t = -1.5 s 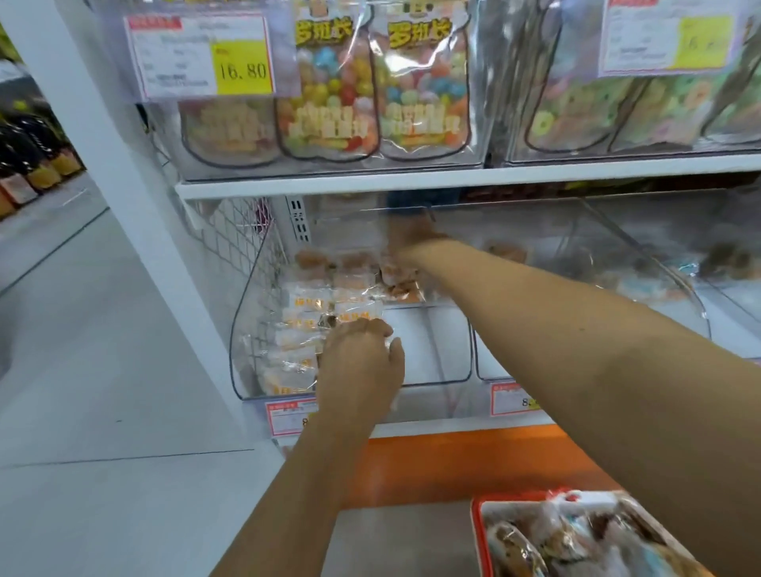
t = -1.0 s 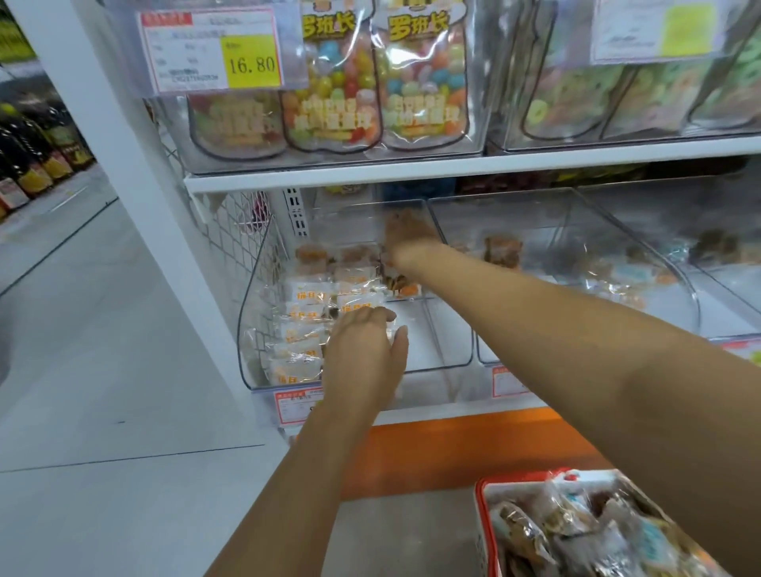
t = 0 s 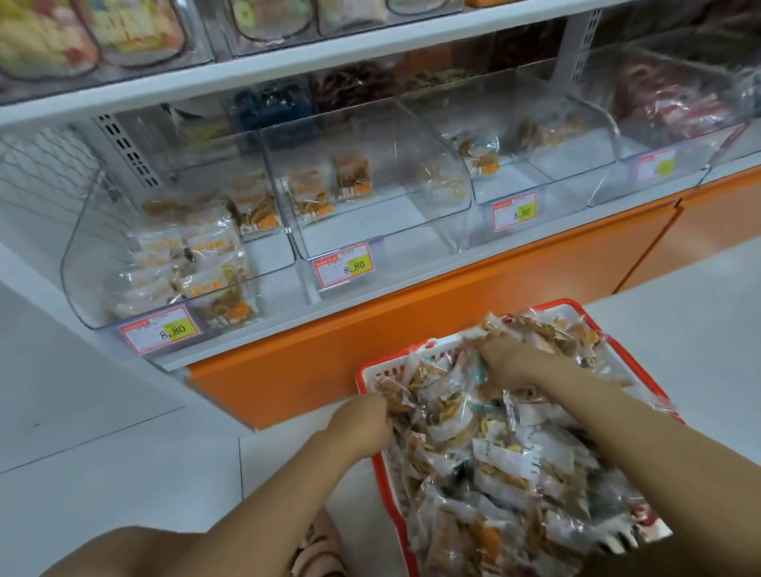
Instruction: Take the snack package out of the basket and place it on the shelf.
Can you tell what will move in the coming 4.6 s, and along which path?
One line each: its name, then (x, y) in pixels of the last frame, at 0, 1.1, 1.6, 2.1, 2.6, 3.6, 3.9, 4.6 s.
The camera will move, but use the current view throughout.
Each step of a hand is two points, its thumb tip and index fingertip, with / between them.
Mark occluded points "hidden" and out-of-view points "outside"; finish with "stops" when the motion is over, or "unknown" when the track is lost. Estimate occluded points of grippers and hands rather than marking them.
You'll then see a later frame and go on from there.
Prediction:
blue-label snack packet: hidden (508, 152) (474, 161) (487, 152) stops
orange-label snack packet: hidden hidden hidden hidden hidden (466, 252) (358, 232) (244, 205)
left hand: (389, 417)/(390, 425) (465, 160)/(471, 156) (458, 184)/(442, 161) (459, 156)/(454, 148) (498, 265)/(478, 280) (447, 251)/(443, 254) (352, 224)/(336, 222) (200, 243)/(208, 252)
right hand: (480, 393)/(477, 354) (507, 165)/(524, 153) (485, 169)/(486, 149) (515, 150)/(513, 155) (544, 268)/(547, 269) (487, 239)/(493, 265) (346, 233)/(319, 183) (228, 176)/(230, 168)

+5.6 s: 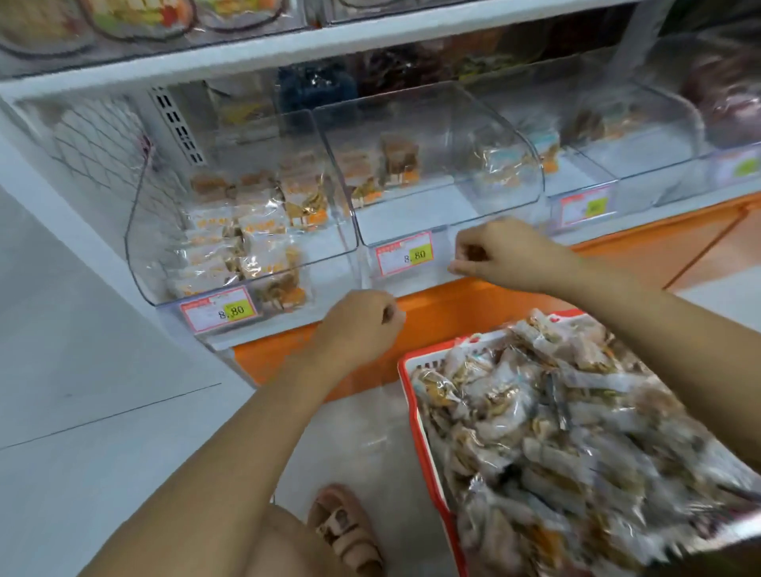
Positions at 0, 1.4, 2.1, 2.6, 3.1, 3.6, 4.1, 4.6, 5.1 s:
blue-label snack packet: (543, 149) (543, 149) (543, 149) (543, 149) (543, 149) (543, 149) (543, 149) (560, 160) (544, 156)
blue-label snack packet: hidden (453, 257) (640, 88) (592, 106) (598, 99) (554, 121) (546, 127) (552, 124) (553, 119)
left hand: (399, 306)/(386, 326) (450, 272)/(442, 241) (556, 142)/(516, 125) (548, 116)/(522, 80) (616, 81)/(591, 86) (570, 112)/(563, 91) (547, 99)/(540, 97) (546, 85)/(546, 85) (527, 176)/(511, 157)
right hand: (450, 266)/(469, 268) (513, 250)/(515, 180) (653, 100)/(664, 99) (596, 103)/(609, 106) (632, 104)/(637, 117) (623, 143)/(630, 162) (591, 173)/(601, 177) (554, 178)/(580, 165) (549, 174)/(561, 143)

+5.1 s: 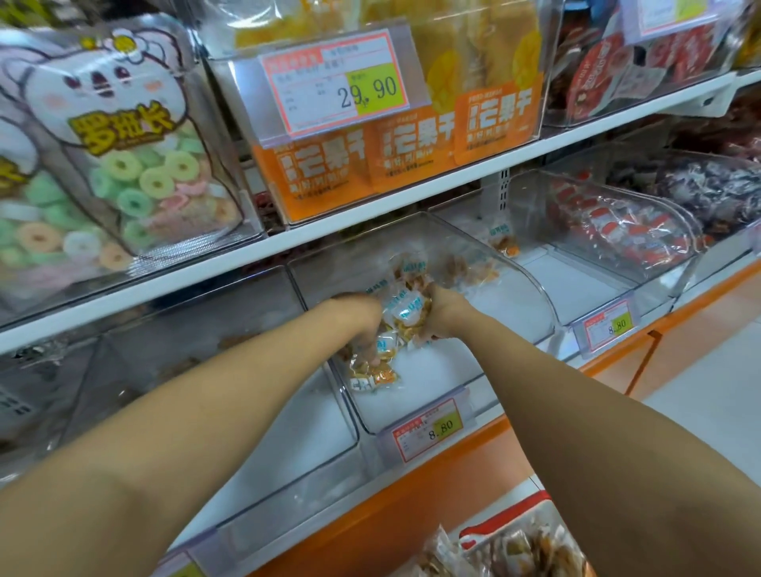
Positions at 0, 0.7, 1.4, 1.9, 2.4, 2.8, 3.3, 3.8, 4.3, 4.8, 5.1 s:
blue-label snack packet: (373, 362) (373, 361) (364, 345) stops
orange-label snack packet: hidden hidden hidden outside (414, 472) (182, 412) outside (87, 473) (81, 485) (70, 489) (70, 489)
left hand: (381, 359)/(364, 332) (381, 381)/(352, 349) (460, 426)/(419, 473) outside (392, 536)/(403, 499) (130, 506)/(135, 487) outside outside/(18, 530) outside outside outside
right hand: (416, 341)/(427, 297) (408, 349)/(445, 290) (515, 534)/(508, 519) outside/(507, 575) (399, 537)/(396, 432) (175, 447)/(197, 415) outside (70, 508)/(83, 458) (67, 452)/(55, 424) (92, 572)/(119, 569) outside

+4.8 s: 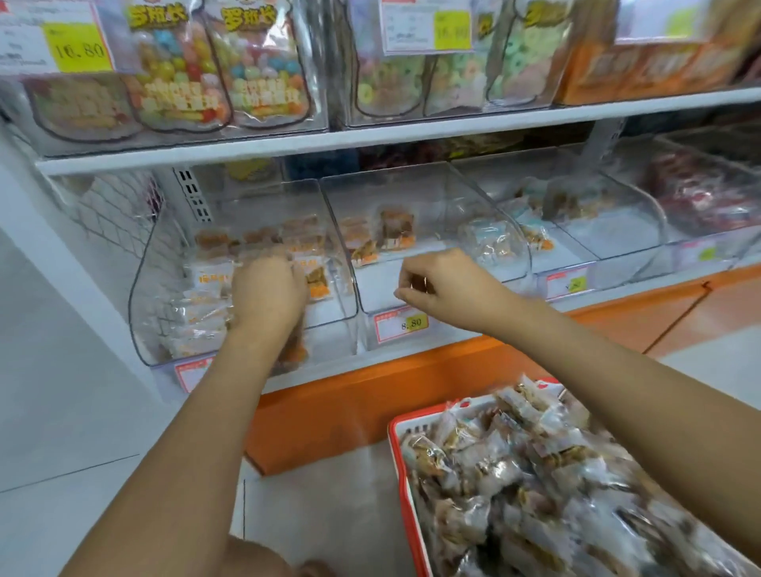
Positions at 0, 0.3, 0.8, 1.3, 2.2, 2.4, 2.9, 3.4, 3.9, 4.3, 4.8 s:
blue-label snack packet: hidden hidden hidden (503, 365) (547, 200) (540, 200) (532, 199) (561, 205) stops
blue-label snack packet: hidden hidden hidden hidden hidden hidden hidden hidden (527, 394) (557, 364) (601, 301)
left hand: (290, 259)/(281, 268) (416, 381)/(413, 400) (407, 472)/(411, 490) (499, 378)/(489, 370) (515, 224)/(525, 224) (513, 227)/(530, 229) (512, 227)/(530, 232) (564, 228)/(565, 248) (505, 418)/(496, 419) (513, 392)/(502, 389) (569, 303)/(565, 305)
right hand: (399, 290)/(409, 295) (470, 403)/(472, 402) (426, 463)/(426, 454) (520, 373)/(526, 373) (578, 188)/(577, 185) (560, 200)/(564, 195) (540, 212)/(561, 184) (581, 238)/(617, 252) (517, 406)/(532, 377) (546, 355)/(528, 359) (607, 311)/(584, 307)

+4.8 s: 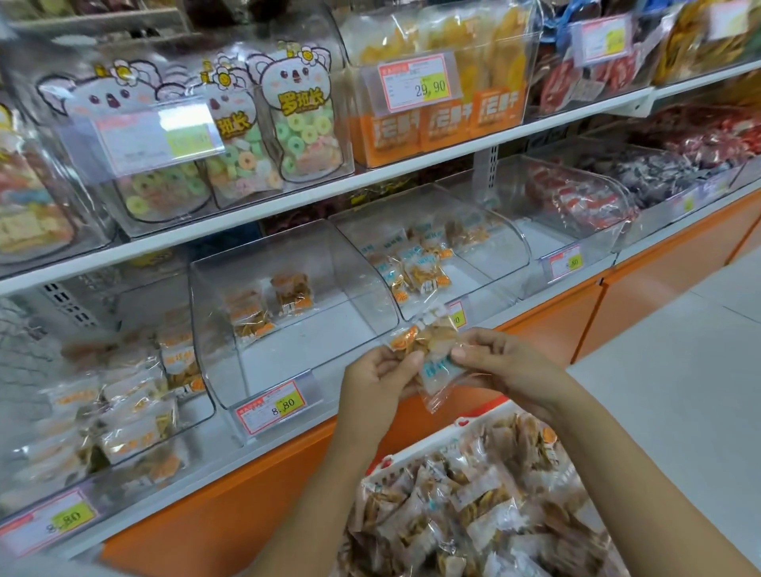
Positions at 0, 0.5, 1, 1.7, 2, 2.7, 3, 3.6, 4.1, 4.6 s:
blue-label snack packet: (430, 353) (457, 247) (459, 244) (447, 249) (455, 257) (436, 247) (444, 250) stops
left hand: (418, 353)/(417, 355) (449, 260)/(432, 243) (407, 306)/(405, 303) (441, 282)/(446, 289) (446, 290)/(446, 298) (429, 283)/(431, 281) (400, 287)/(400, 290) (436, 256)/(421, 271) (421, 480)/(425, 482) (445, 492)/(426, 465)
right hand: (450, 356)/(442, 350) (460, 267)/(457, 250) (461, 224)/(457, 225) (445, 222)/(441, 221) (452, 228)/(450, 230) (453, 246)/(445, 239) (427, 302)/(417, 293) (446, 263)/(473, 265) (473, 497)/(458, 468) (455, 459)/(448, 455)

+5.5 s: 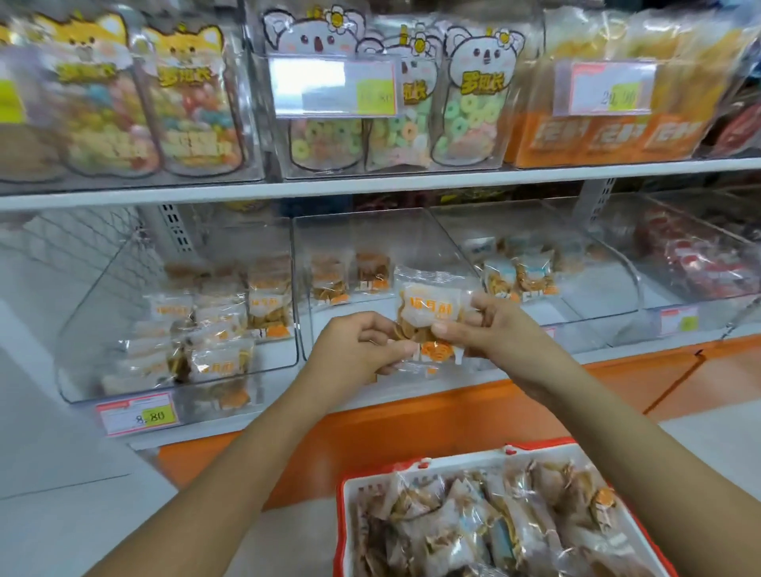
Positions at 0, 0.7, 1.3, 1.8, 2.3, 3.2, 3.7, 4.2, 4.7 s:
orange-label snack packet: (432, 318) (376, 277) (371, 281) stops
blue-label snack packet: hidden hidden hidden hidden (433, 521) (511, 438) (579, 304) (491, 284) (486, 299)
left hand: (417, 348)/(404, 337) (297, 298)/(289, 270) (342, 335)/(352, 336) (368, 538)/(369, 540) (367, 536)/(372, 528) (470, 409)/(469, 400) (520, 282)/(517, 290) (485, 274)/(467, 297) (490, 282)/(476, 300)
right hand: (433, 332)/(433, 319) (371, 273)/(387, 277) (405, 267)/(402, 287) (449, 568)/(416, 514) (441, 555)/(443, 500) (509, 453)/(473, 433) (573, 310)/(569, 313) (484, 299)/(502, 299) (487, 305)/(496, 311)

